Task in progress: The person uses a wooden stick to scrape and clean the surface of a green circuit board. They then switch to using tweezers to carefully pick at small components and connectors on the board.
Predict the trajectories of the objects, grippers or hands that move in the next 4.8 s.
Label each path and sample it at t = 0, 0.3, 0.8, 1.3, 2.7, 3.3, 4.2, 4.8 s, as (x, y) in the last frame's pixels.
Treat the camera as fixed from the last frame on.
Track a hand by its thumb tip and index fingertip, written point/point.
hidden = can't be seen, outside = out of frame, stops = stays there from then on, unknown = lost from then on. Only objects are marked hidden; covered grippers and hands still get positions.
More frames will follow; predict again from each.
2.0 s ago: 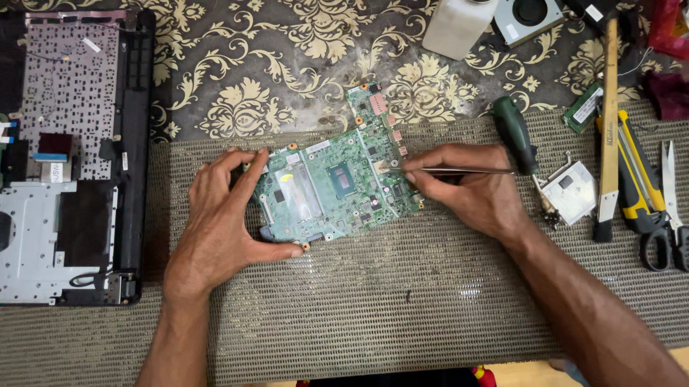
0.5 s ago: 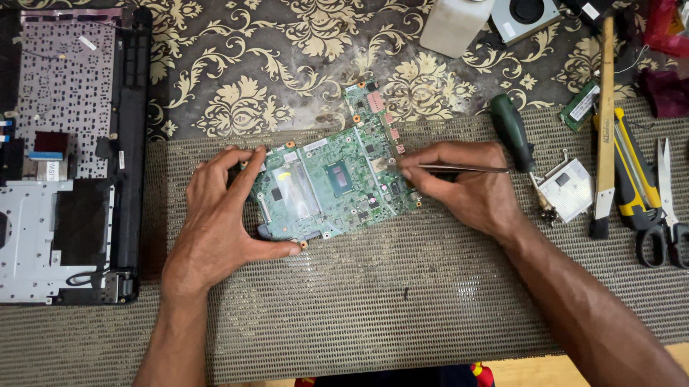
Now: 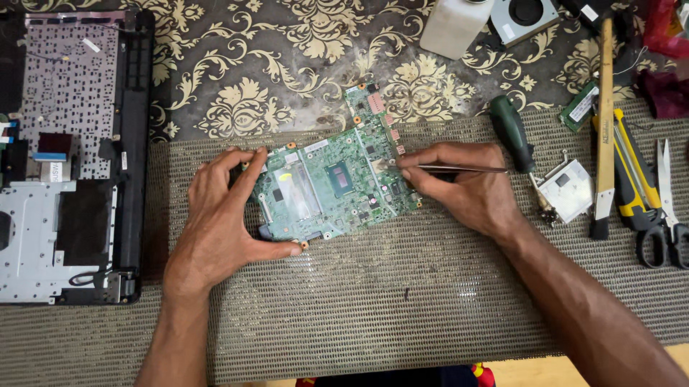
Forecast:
green laptop motherboard: (335, 182) (335, 180) (335, 194) (336, 201) stops
metal tweezers: (447, 168) (449, 165) (464, 153) (444, 167) (440, 163) stops
left hand: (298, 255)/(264, 149) (297, 254)/(264, 150) (297, 253)/(262, 158) (294, 255)/(282, 178) (293, 254)/(286, 186) stops
right hand: (404, 173)/(402, 163) (405, 169)/(403, 161) (431, 155)/(419, 146) (407, 174)/(400, 161) (402, 172)/(396, 158) stops

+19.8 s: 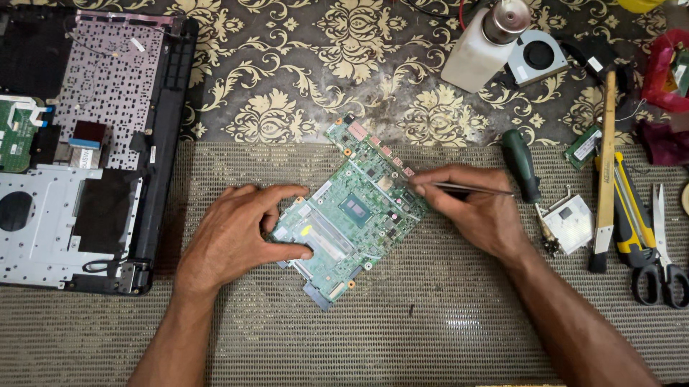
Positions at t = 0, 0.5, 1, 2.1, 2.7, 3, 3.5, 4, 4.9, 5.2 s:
metal tweezers: (458, 186) (456, 186) (455, 189) (467, 181) (478, 191) (463, 191) stops
left hand: (306, 261)/(303, 197) (306, 261)/(305, 197) (305, 262)/(304, 196) (299, 285)/(303, 193) (266, 236)/(275, 175) (284, 241)/(280, 179) stops
right hand: (418, 194)/(412, 182) (418, 190)/(412, 179) (416, 191)/(411, 179) (438, 181)/(425, 165) (435, 207)/(430, 190) (419, 209)/(415, 196) (418, 205)/(416, 196) stops

